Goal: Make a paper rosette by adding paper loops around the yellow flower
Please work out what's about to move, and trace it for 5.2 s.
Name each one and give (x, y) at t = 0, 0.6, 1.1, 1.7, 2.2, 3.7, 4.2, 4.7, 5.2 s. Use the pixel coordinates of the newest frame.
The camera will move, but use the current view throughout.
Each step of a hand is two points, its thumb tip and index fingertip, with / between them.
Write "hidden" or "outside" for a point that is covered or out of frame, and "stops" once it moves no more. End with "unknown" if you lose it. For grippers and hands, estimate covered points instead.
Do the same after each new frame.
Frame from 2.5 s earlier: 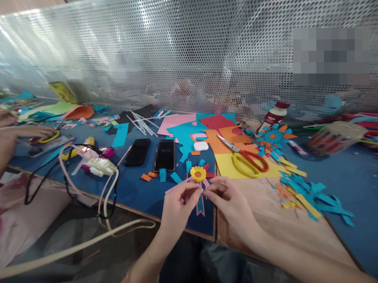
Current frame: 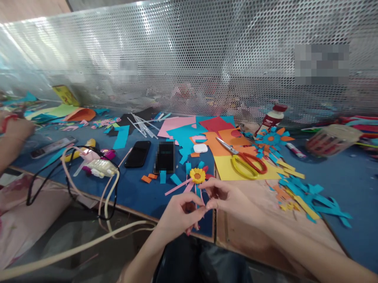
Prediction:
left hand: (208, 206)/(203, 210) (208, 212)/(205, 216) (208, 210)/(204, 214) (206, 207)/(201, 211) (206, 208)/(202, 212) (204, 202)/(199, 206) (204, 199)/(201, 207) (204, 201)/(203, 206) (197, 193)/(196, 197)
right hand: (204, 203)/(200, 190) (204, 199)/(203, 199) (205, 195)/(205, 199) (206, 201)/(200, 193) (206, 195)/(202, 194) (205, 191)/(200, 193) (203, 198)/(204, 199) (202, 196)/(206, 201) (201, 199)/(203, 205)

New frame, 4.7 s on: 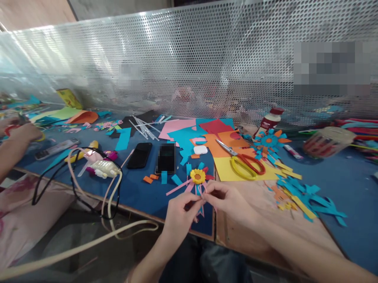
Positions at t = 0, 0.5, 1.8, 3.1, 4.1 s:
thin pink paper strip: (201, 194) (199, 195) (179, 198) (129, 200) hidden
yellow hot glue gun: (88, 150) (88, 150) (88, 150) hidden (167, 110)
left hand: (204, 200)/(203, 205) (197, 192)/(196, 197) (177, 194)/(177, 187) (122, 208)/(115, 205) unknown
right hand: (202, 195)/(206, 200) (201, 198)/(203, 204) (180, 201)/(180, 206) unknown

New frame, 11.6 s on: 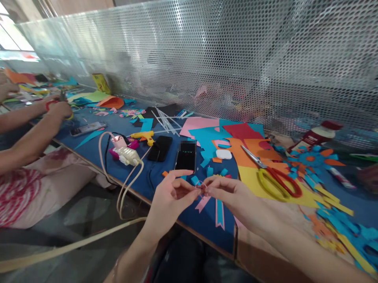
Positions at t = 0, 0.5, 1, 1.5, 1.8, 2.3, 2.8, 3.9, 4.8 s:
left hand: (199, 190)/(193, 173) (203, 187)/(191, 177) (203, 187)/(189, 181) (203, 187)/(189, 183) (204, 188)/(189, 182) (203, 187)/(189, 182) (204, 187)/(189, 182) (203, 187)/(189, 187) unknown
right hand: (206, 189)/(209, 196) (210, 193)/(210, 197) (211, 192)/(210, 196) (209, 192)/(208, 198) (209, 193)/(209, 198) (210, 193)/(209, 197) (209, 193)/(209, 194) (211, 196)/(212, 200) (210, 198)/(209, 198)

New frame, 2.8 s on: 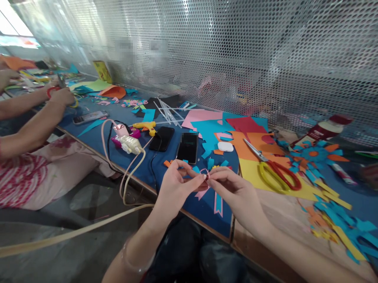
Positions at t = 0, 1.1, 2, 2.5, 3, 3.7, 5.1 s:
right hand: (210, 180)/(210, 181) (212, 183)/(212, 186) (210, 185)/(210, 184) (211, 184)/(212, 186) (212, 185)/(212, 186) (212, 188)/(211, 188) (212, 187)/(212, 189)

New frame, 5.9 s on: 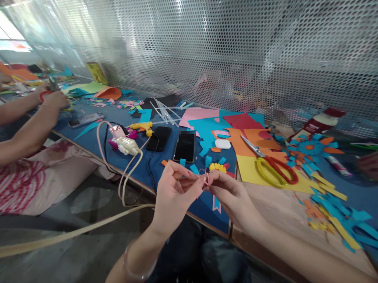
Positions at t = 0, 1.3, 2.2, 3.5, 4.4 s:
thin pink paper strip: (205, 175) (204, 174) (257, 202) (258, 206) (256, 208)
left hand: (203, 178)/(189, 177) (203, 177)/(188, 175) (255, 201)/(238, 197) (254, 204)/(242, 202) (252, 207)/(239, 204)
right hand: (207, 185)/(208, 186) (224, 176)/(222, 194) (279, 205)/(277, 209) (282, 213)/(276, 215) (282, 210)/(274, 209)

